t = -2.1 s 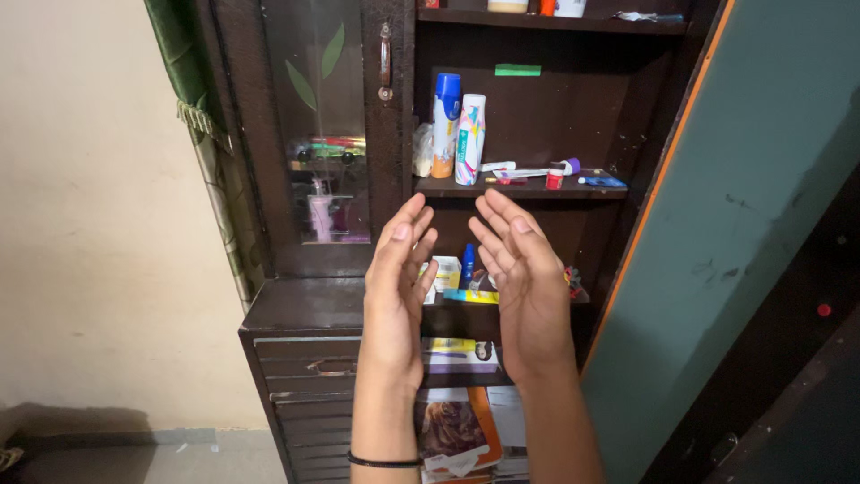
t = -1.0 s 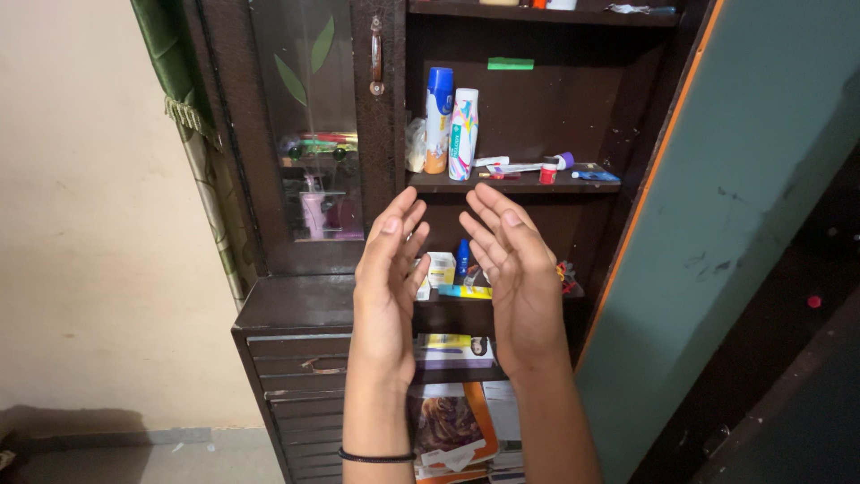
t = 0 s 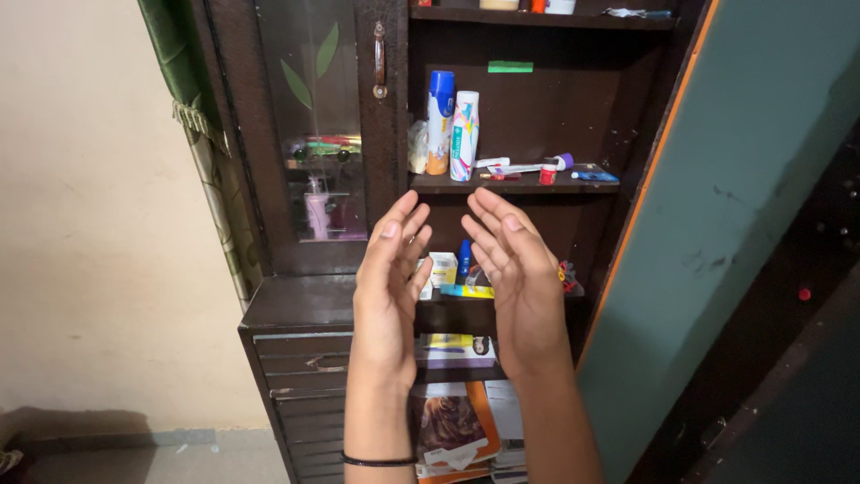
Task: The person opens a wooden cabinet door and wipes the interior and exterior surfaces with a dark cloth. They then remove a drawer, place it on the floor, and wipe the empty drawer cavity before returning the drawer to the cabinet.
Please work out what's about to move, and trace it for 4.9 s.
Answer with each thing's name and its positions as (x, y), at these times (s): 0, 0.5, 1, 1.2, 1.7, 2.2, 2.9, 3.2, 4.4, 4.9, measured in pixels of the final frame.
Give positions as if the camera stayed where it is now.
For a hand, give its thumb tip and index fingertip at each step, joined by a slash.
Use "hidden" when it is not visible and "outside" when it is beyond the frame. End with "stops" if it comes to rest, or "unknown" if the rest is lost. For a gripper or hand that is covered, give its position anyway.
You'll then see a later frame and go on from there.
wooden cabinet door with glass panel: (316, 126) (316, 126) (316, 126) (316, 126) (316, 126) (316, 126) (316, 126) (316, 126) (314, 106) (312, 106)
left hand: (386, 225)/(412, 197) (390, 231)/(417, 201) (406, 233)/(433, 201) (413, 232)/(440, 204) (439, 230)/(453, 202) (486, 191)/(484, 169) (406, 151)/(419, 139) (379, 144)/(393, 135) (393, 86)/(376, 78) (405, 79)/(386, 70)
right hand: (517, 220)/(480, 193) (519, 227)/(482, 201) (521, 233)/(485, 206) (521, 234)/(483, 207) (508, 222)/(470, 200) (542, 196)/(497, 180) (463, 154)/(443, 143) (435, 147)/(420, 138) (406, 100)/(399, 86) (405, 105)/(410, 77)

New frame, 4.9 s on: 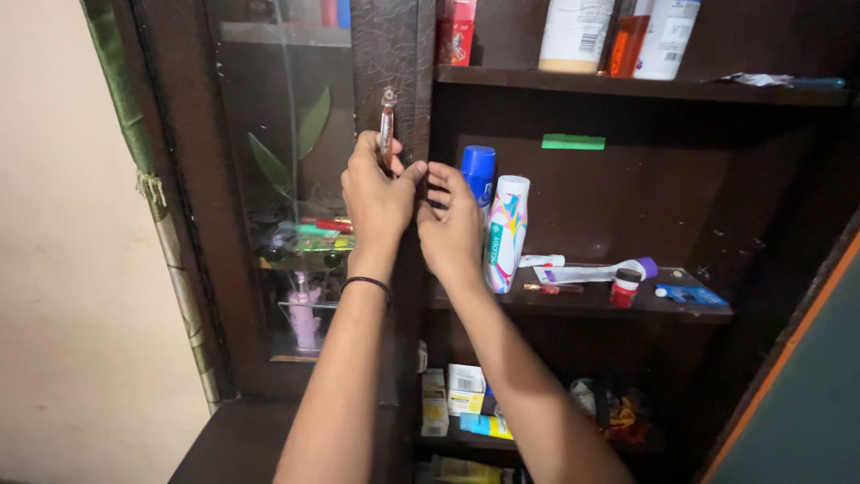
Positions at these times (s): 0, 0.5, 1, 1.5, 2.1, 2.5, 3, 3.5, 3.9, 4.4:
wooden cabinet door with glass panel: (300, 188) (304, 187) (302, 188) (295, 193) (266, 194) (233, 196) (194, 202) (141, 208) (93, 215) (69, 218)
left hand: (422, 168)/(393, 154) (421, 165)/(390, 155) (422, 165)/(390, 156) (409, 185)/(368, 172) (369, 208)/(312, 198) (329, 228)/(256, 208) (256, 249)/(167, 214) (133, 274)/(26, 238) (40, 281)/outside outside
right hand: (420, 201)/(429, 164) (419, 187)/(428, 163) (435, 199)/(429, 166) (425, 198)/(430, 173) (409, 205)/(430, 174) (410, 205)/(430, 174) (409, 208)/(431, 173) (404, 213)/(429, 172) (330, 245)/(379, 183) (234, 285)/(254, 220)

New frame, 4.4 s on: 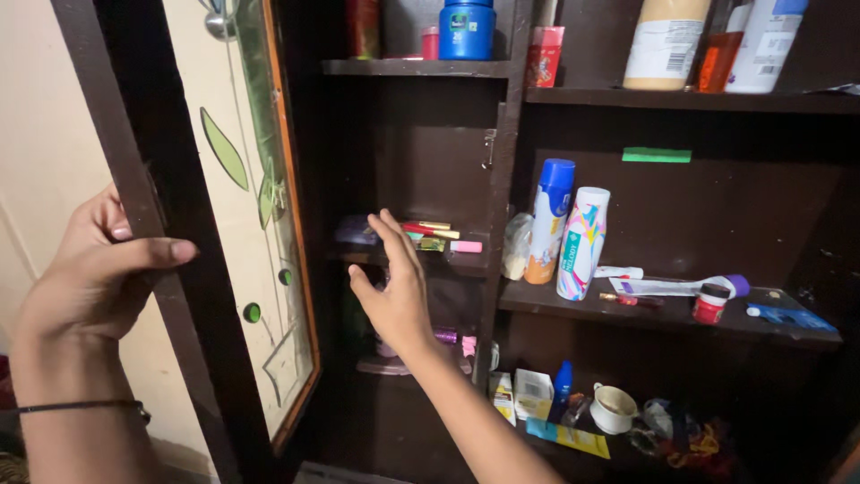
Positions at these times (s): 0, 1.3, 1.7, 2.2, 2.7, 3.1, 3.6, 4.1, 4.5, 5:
wooden cabinet door with glass panel: (228, 212) (204, 217) (202, 214) (219, 234) stops
left hand: (184, 248)/(135, 220) (86, 229)/(108, 188) (90, 230)/(74, 203) (122, 264)/(113, 278) (348, 388)/(349, 383) (404, 404)/(402, 398) (401, 418)/(394, 406) (407, 426)/(387, 406) (411, 430)/(387, 409) (401, 421)/(388, 403)
right hand: (354, 268)/(373, 216) (287, 302)/(293, 265) (285, 304)/(288, 272) (302, 302)/(301, 276) (360, 326)/(357, 308) (403, 362)/(403, 349) (409, 409)/(408, 386) (413, 429)/(408, 393) (430, 413)/(447, 383) (413, 447)/(415, 402)

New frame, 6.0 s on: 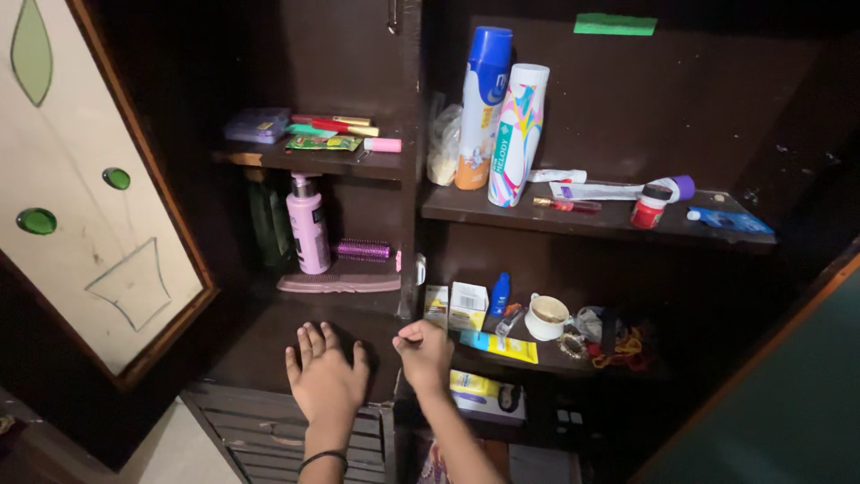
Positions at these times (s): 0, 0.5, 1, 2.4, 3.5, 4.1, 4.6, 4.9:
left hand: (359, 345)/(319, 323) (356, 347)/(323, 323) (357, 347)/(325, 323) (359, 347)/(328, 323) (361, 350)/(331, 324) (439, 278)/(439, 229) (454, 272)/(445, 210) (472, 274)/(473, 203)
right hand: (396, 336)/(402, 332) (403, 333)/(413, 331) (395, 341)/(401, 339) (430, 351)/(423, 328) (427, 315)/(429, 333) (453, 237)/(452, 208) (477, 243)/(472, 203) (518, 245)/(509, 206)

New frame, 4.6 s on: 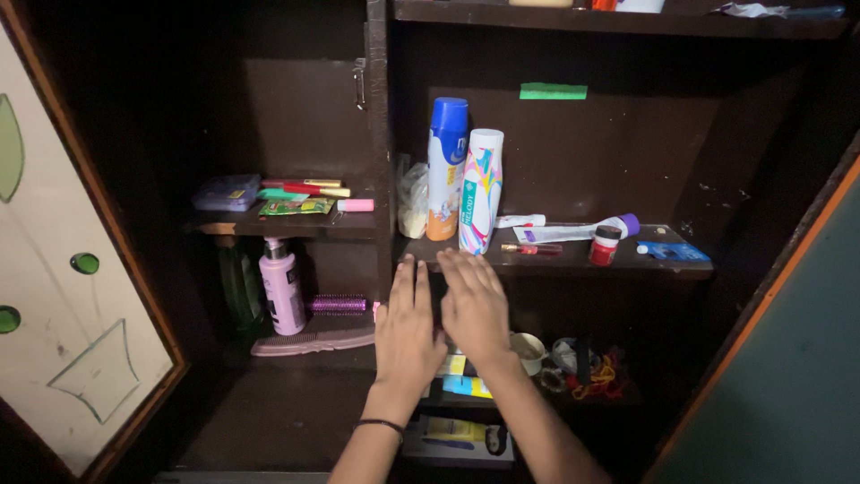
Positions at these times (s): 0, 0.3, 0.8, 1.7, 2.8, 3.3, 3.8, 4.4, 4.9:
wooden cabinet door with glass panel: (54, 242) (54, 242) (54, 242) (54, 242) (54, 242) (54, 242) (54, 242) (54, 242) outside
left hand: (432, 322)/(419, 263) (450, 322)/(445, 255) (479, 333)/(462, 254) (495, 342)/(468, 255) (475, 327)/(466, 252) (474, 307)/(464, 255) (328, 320)/(311, 271) (50, 363)/outside outside
right hand: (452, 292)/(444, 255) (490, 290)/(479, 254) (527, 287)/(523, 253) (521, 306)/(519, 256) (565, 293)/(599, 247) (481, 300)/(510, 249) (329, 306)/(348, 243) (38, 344)/(2, 251) outside

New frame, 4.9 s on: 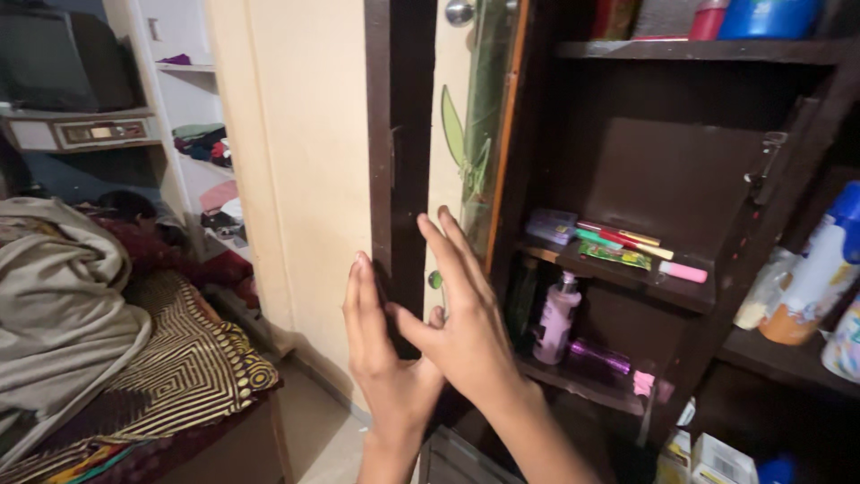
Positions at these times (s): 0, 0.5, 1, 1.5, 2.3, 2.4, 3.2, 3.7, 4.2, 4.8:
wooden cabinet door with glass panel: (437, 202) (437, 206) (439, 212) (512, 219) (571, 200) (575, 199) (591, 190) stops
left hand: (432, 308)/(363, 259) (443, 308)/(380, 261) (457, 318)/(398, 271) (567, 346)/(537, 293) (678, 354)/(679, 295) (683, 355)/(685, 296) (698, 353)/(703, 296) (702, 356)/(696, 289) (707, 359)/(691, 287) (702, 348)/(693, 285)
right hand: (396, 307)/(428, 215) (405, 316)/(439, 219) (417, 321)/(458, 226) (528, 328)/(588, 245) (667, 332)/(721, 268) (672, 330)/(728, 267) (687, 325)/(762, 260) (692, 324)/(765, 257) (696, 318)/(766, 249) (694, 296)/(737, 238)

